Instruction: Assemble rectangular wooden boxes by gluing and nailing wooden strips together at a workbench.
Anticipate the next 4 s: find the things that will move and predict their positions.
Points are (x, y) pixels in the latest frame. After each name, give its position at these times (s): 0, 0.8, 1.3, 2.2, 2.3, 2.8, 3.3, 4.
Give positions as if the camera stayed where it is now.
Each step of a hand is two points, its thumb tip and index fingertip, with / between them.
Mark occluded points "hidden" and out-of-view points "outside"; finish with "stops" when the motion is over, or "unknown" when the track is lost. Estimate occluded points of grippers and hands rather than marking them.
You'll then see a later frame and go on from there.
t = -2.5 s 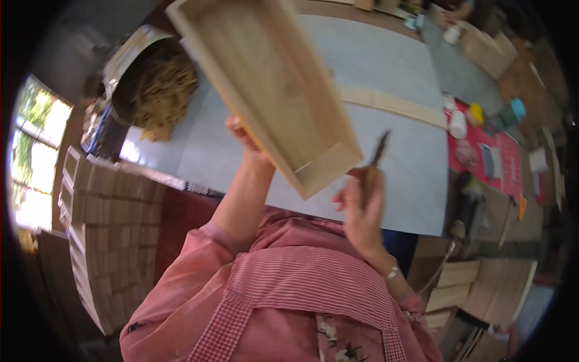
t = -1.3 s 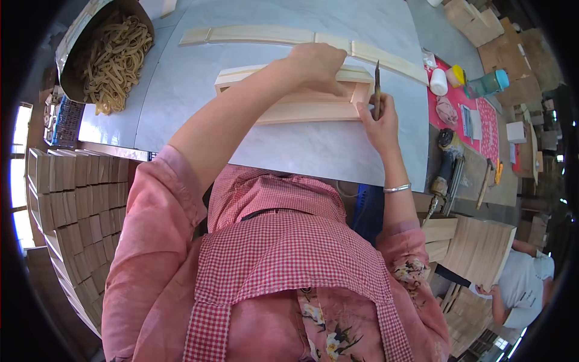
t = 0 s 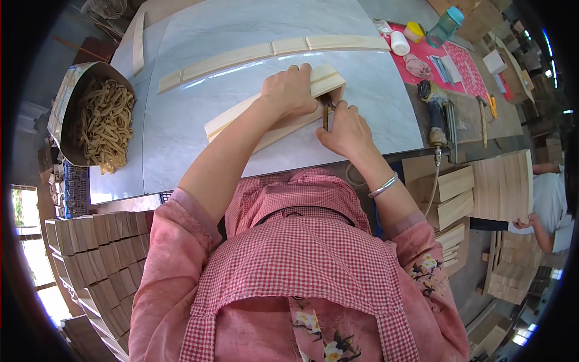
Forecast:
wooden box with bottom panel: (271, 110) (280, 110) (281, 112) (210, 121) (210, 120) (98, 140) (70, 300) hidden
yellow-handled pliers: (327, 113) (349, 158) (458, 159) hidden hidden hidden hidden hidden
left hand: (305, 99)/(298, 80) (308, 102)/(305, 81) (310, 117)/(301, 69) (208, 148)/(201, 152) (213, 155)/(207, 157) (128, 200)/(113, 186) (82, 313)/(83, 310) (92, 304)/(96, 300)
right hand: (326, 130)/(340, 116) (344, 186)/(355, 166) (449, 172)/(459, 162) (279, 137)/(277, 124) (260, 140)/(260, 127) (193, 176)/(170, 151) (219, 176)/(203, 163) (231, 191)/(218, 178)

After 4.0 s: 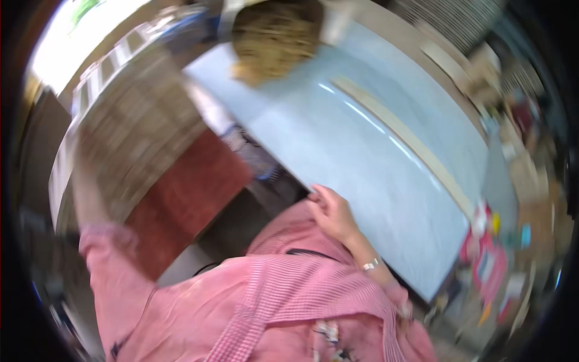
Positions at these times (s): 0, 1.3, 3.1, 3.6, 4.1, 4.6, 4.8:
grooved foldable wooden frame strip: (409, 140) (420, 155) (393, 191) (392, 191) (390, 190) stops
left hand: (92, 115)/(98, 116) (343, 129)/(341, 128) (374, 158)/(377, 152) (352, 184)/(368, 142) (337, 186)/(368, 145) (334, 183)/(367, 144) (336, 180)/(364, 140)
right hand: (311, 205)/(312, 186) (444, 230)/(448, 223) (392, 215)/(404, 219) (410, 220)/(433, 209) (416, 231)/(441, 205) (418, 228)/(438, 198) (416, 231)/(435, 199)

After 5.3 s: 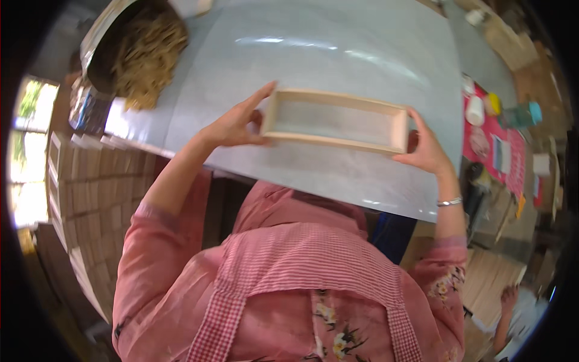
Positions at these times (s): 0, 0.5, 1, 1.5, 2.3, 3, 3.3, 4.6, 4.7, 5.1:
grooved foldable wooden frame strip: (337, 120) (337, 135) (340, 139) (353, 141) stops
left hand: (264, 143)/(272, 84) (282, 152)/(294, 87) (290, 154)/(303, 92) (163, 84)/(157, 87) (169, 33)/(175, 37) (228, 90)/(231, 83) (233, 99)/(236, 90) (218, 110)/(222, 113) (217, 110)/(221, 112) (215, 106)/(217, 109)
right hand: (397, 157)/(406, 108) (412, 183)/(425, 134) (417, 185)/(430, 138) (412, 176)/(423, 153) (406, 208)/(412, 204) (392, 208)/(408, 200) (388, 208)/(410, 201) (384, 211)/(408, 203) stops

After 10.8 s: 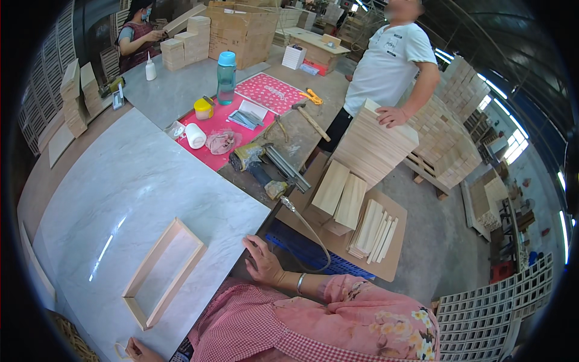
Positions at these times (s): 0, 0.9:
left hand: (130, 338)/(131, 339) (127, 355)/(134, 356)
right hand: (248, 261)/(244, 240) (262, 258)/(256, 239)

